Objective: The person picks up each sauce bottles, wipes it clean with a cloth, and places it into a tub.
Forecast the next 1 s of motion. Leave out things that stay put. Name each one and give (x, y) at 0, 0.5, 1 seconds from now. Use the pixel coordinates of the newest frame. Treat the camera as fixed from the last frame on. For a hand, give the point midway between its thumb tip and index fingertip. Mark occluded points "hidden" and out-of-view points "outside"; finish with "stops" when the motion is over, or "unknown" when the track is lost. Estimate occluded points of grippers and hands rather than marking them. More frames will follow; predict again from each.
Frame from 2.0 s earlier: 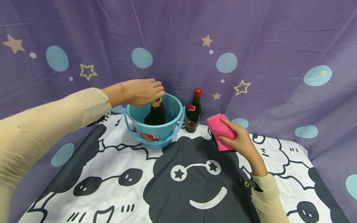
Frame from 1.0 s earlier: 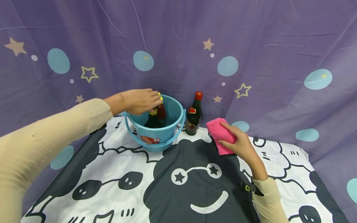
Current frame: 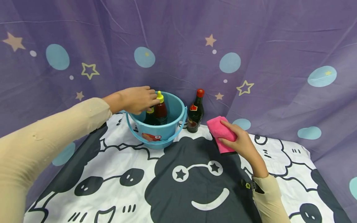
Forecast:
left hand: (149, 108) (153, 107) (180, 92)

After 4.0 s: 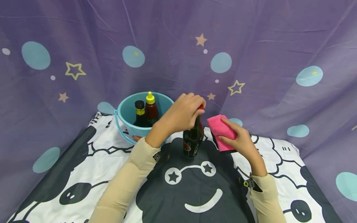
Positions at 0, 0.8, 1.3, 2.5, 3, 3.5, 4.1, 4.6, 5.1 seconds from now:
pink cloth: (222, 133) (220, 133) (219, 134) (220, 134) (226, 128) (209, 126) (206, 128) stops
left hand: (200, 110) (198, 121) (196, 120) (195, 115) stops
right hand: (217, 129) (216, 130) (214, 130) (216, 130) (221, 124) (205, 124) (200, 127) stops

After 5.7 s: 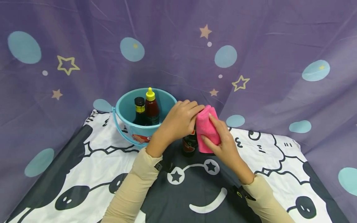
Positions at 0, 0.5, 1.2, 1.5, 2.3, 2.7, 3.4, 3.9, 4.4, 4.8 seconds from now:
pink cloth: (208, 129) (207, 132) (206, 140) (206, 143) (206, 150) (205, 153) (205, 155) (217, 132) (209, 127) (207, 129)
right hand: (202, 127) (201, 132) (200, 140) (200, 144) (200, 151) (199, 154) (200, 155) (213, 132) (201, 126) (201, 127)

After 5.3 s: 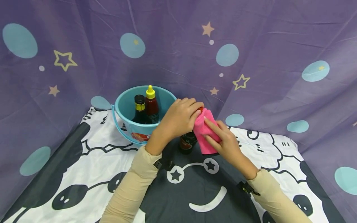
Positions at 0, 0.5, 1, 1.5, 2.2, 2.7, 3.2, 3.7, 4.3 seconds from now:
pink cloth: (206, 131) (206, 133) (205, 136) (205, 139) (205, 145) (205, 149) (203, 155) stops
right hand: (201, 129) (200, 132) (199, 136) (199, 140) (200, 145) (199, 150) (196, 155) stops

